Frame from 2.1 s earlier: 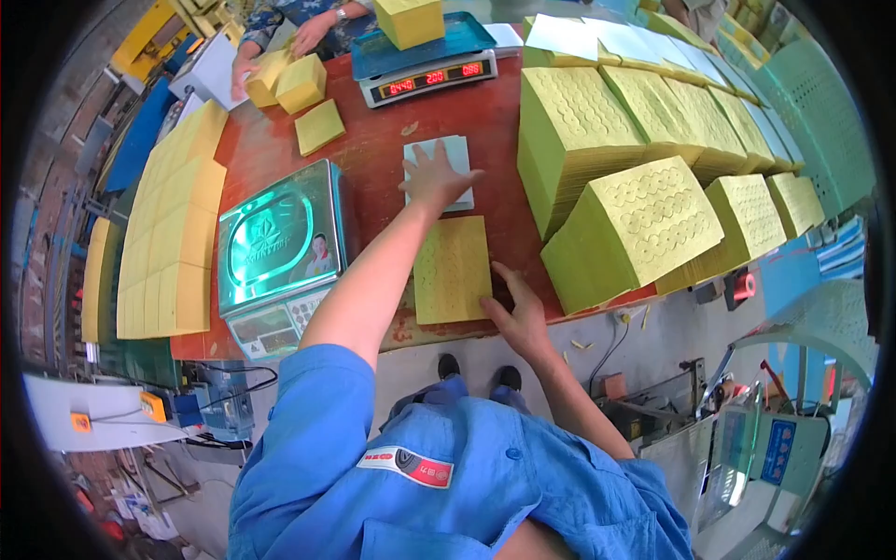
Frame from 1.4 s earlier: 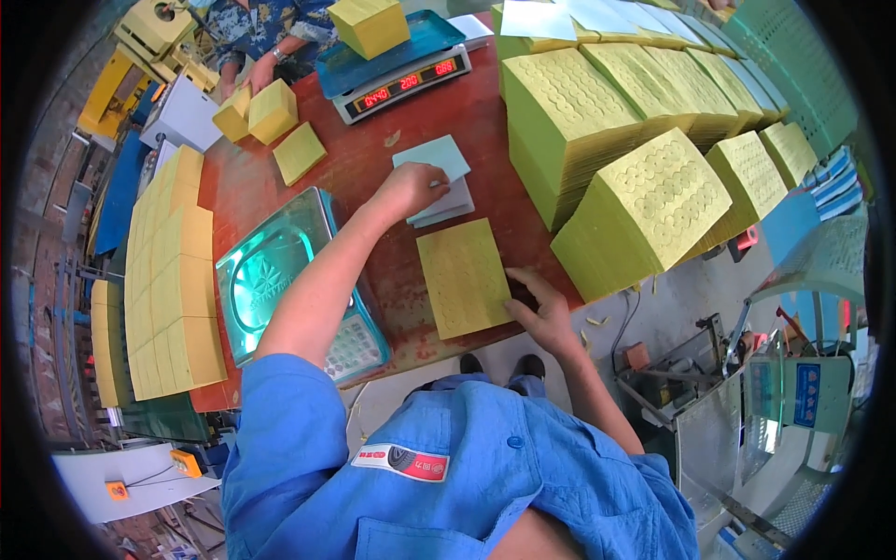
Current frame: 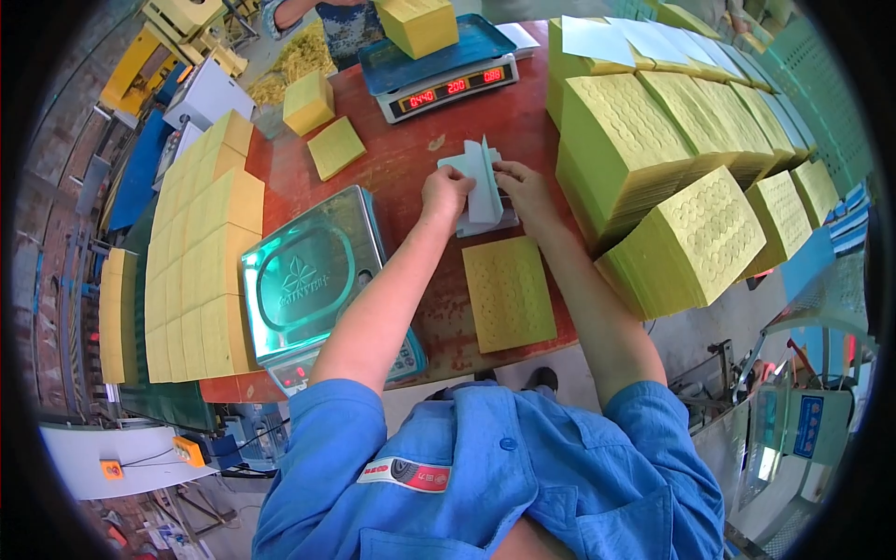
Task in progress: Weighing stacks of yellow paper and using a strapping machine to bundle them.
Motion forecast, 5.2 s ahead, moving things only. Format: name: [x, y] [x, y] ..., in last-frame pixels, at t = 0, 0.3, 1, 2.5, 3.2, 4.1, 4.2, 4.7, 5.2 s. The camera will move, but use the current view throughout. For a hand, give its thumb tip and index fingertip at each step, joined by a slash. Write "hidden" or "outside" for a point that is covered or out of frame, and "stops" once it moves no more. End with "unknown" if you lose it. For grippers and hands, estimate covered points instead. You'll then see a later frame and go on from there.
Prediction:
white paper sheet: [477, 182] [474, 178] [472, 181] [481, 161] [463, 158] [726, 244] [709, 214] [675, 203] [708, 220]
white paper sheet: [490, 179] [485, 187] [483, 188] [494, 159] [484, 188] [639, 359] [647, 350] [624, 356] [630, 353]
left hand: [472, 182]/[469, 178] [476, 174]/[471, 166] [481, 169]/[481, 174] [480, 161]/[480, 178] [467, 168]/[468, 175] [732, 194]/[743, 128] [720, 174]/[731, 136] [682, 169]/[691, 140] [719, 207]/[729, 173]
right hand: [497, 175]/[491, 167] [489, 180]/[484, 168] [492, 182]/[487, 171] [486, 181]/[506, 184] [501, 158]/[510, 144] [657, 384]/[656, 381] [664, 370]/[661, 369] [642, 368]/[641, 360] [642, 364]/[641, 343]

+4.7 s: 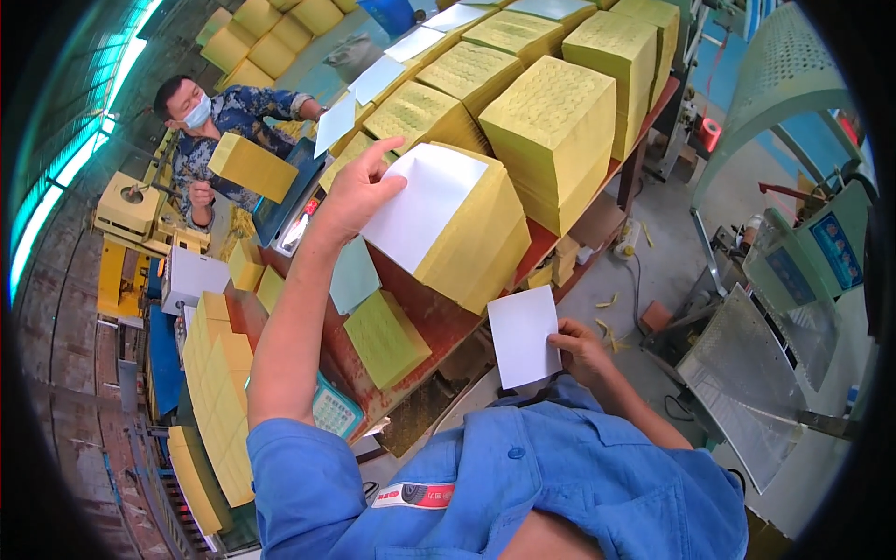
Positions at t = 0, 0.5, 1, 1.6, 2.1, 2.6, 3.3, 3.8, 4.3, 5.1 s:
tall yellow paper stack: [462, 234] [464, 228] [461, 238] [461, 285] [603, 322] [723, 397] [714, 396] [722, 402] [730, 405] [757, 387]
white paper sheet: [424, 206] [436, 202] [444, 213] [449, 250] hidden hidden hidden hidden hidden hidden
white paper sheet: [525, 336] [537, 328] [515, 288] [504, 346] [671, 414] [773, 458] [759, 424] hidden hidden hidden
left hand: [397, 183]/[404, 148] [428, 188]/[430, 148] [446, 206]/[449, 171] [432, 254]/[462, 216] [562, 293]/[577, 263] [710, 381]/[713, 370] [724, 354]/[723, 361] [728, 359]/[723, 364] [736, 363]/[731, 365] [741, 405]/[741, 380]
right hand: [551, 336]/[548, 330] [557, 332]/[547, 313] [534, 268]/[525, 258] [512, 328]/[510, 332] [678, 415]/[680, 391] [780, 440]/[775, 447] [758, 436]/[768, 413] [775, 431]/[773, 419] [784, 439]/[777, 423] [801, 422]/[806, 415]

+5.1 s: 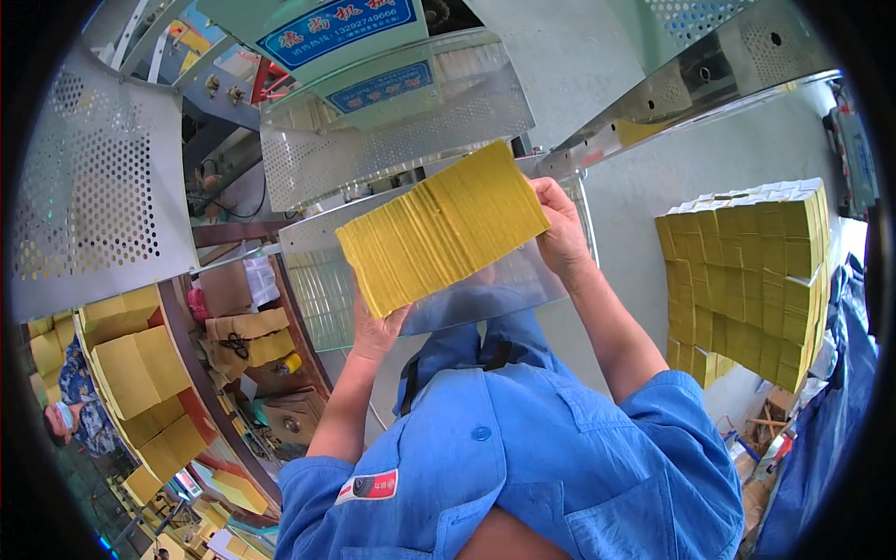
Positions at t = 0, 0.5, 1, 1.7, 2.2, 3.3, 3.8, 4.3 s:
tall yellow paper stack: [442, 228] [485, 183] [451, 201] [471, 188] [468, 182] [449, 250] [464, 251] [445, 170]
left hand: [408, 297]/[391, 270] [451, 253]/[422, 218] [449, 250]/[411, 210] [432, 260]/[413, 227] [417, 252]/[398, 219] [354, 268]/[382, 251] [377, 270]/[394, 244] [367, 181]/[378, 161]
right hand: [525, 204]/[521, 191] [589, 195]/[587, 195] [451, 197]/[454, 115] [566, 225]/[569, 180] [533, 215]/[546, 185] [534, 216]/[523, 205] [549, 213]/[527, 195] [531, 139]/[511, 128]

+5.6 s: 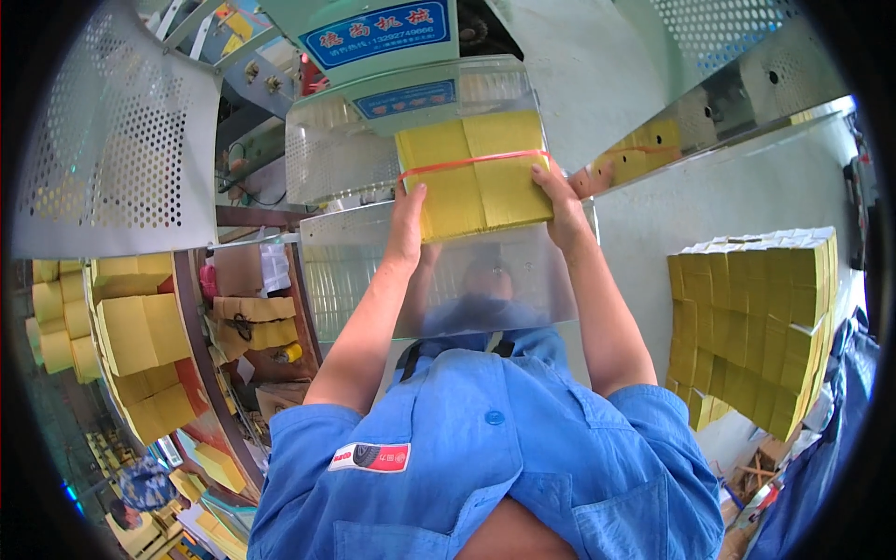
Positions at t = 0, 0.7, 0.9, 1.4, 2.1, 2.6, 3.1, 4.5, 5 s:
tall yellow paper stack: [473, 175] [475, 174] [465, 208] [470, 245] [487, 287] [676, 446] [714, 472] [732, 398] [713, 414]
left hand: [422, 186]/[416, 168] [420, 183]/[424, 167] [406, 224]/[407, 208] [376, 254]/[378, 243] [417, 289]/[431, 278] [684, 409]/[679, 407] [730, 456]/[724, 445] [731, 394]/[737, 377] [675, 428]/[666, 415]
right hand: [539, 169]/[530, 151] [540, 170]/[528, 151] [535, 195]/[522, 178] [529, 233]/[532, 226] [549, 264]/[536, 255] [681, 458]/[683, 445] [696, 486]/[699, 475] [719, 413]/[713, 408] [694, 430]/[689, 430]

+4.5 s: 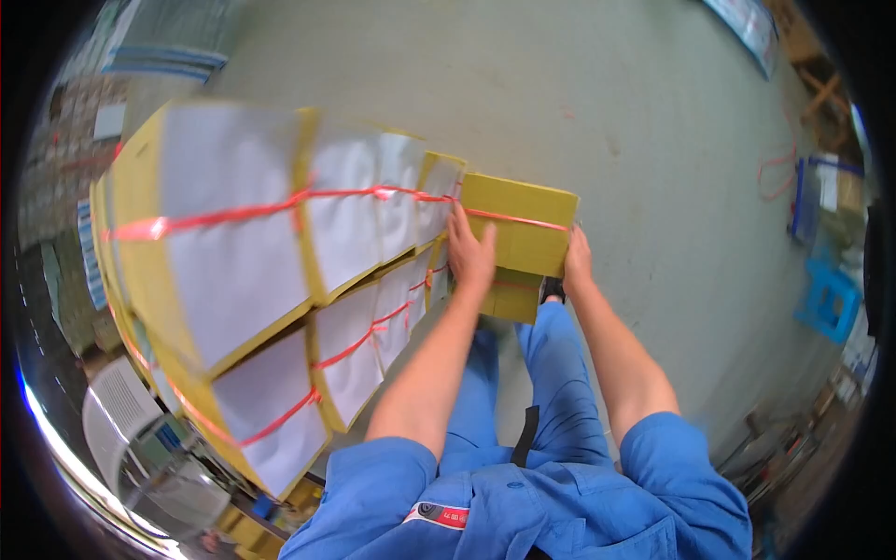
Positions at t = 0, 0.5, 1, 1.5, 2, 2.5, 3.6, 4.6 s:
tall yellow paper stack: [515, 224] [481, 313] hidden hidden hidden hidden hidden hidden
left hand: [489, 234]/[453, 210] [382, 425]/[366, 416] [348, 496]/[354, 488] [328, 516]/[335, 511] [334, 555]/[337, 552] outside [320, 555]/[322, 553] [316, 558]/[317, 556]
right hand: [574, 231]/[568, 226] [483, 360]/[485, 360] [317, 409]/[324, 407] [281, 445]/[287, 444] [298, 521]/[303, 520] [306, 550]/[304, 547] [305, 550]/[306, 549] [312, 554]/[315, 553]

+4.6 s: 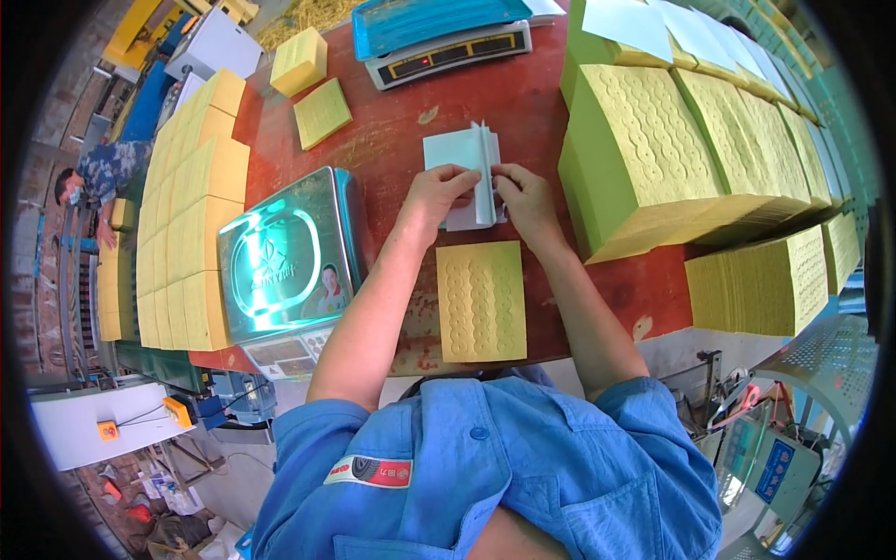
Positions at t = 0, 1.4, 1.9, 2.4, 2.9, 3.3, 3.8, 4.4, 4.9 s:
tall yellow paper stack: [637, 161] [637, 161] [637, 161] [637, 161] [620, 179] [602, 174] [586, 301] [662, 466] [642, 502]
white paper sheet: [479, 174] [664, 89] [613, 119] [608, 122] [640, 126] [621, 128] [624, 323] [658, 466] hidden
white paper sheet: [489, 175] [614, 276] [587, 307] [587, 316] [614, 278] [601, 278] [591, 394] [648, 526] [647, 550]
left hand: [476, 174]/[476, 181] [595, 63]/[610, 70] [575, 95]/[558, 116] [575, 100]/[552, 117] [640, 98]/[636, 77] [633, 113]/[624, 95] [640, 307]/[666, 273] [695, 453]/[713, 423] [661, 476]/[669, 466]
right hand: [498, 179]/[492, 171] [640, 296]/[638, 301] [615, 306]/[618, 306] [615, 313]/[617, 312] [644, 279]/[647, 272] [636, 276]/[640, 266] [601, 382]/[597, 367] [651, 537]/[661, 518] [647, 549]/[647, 545]

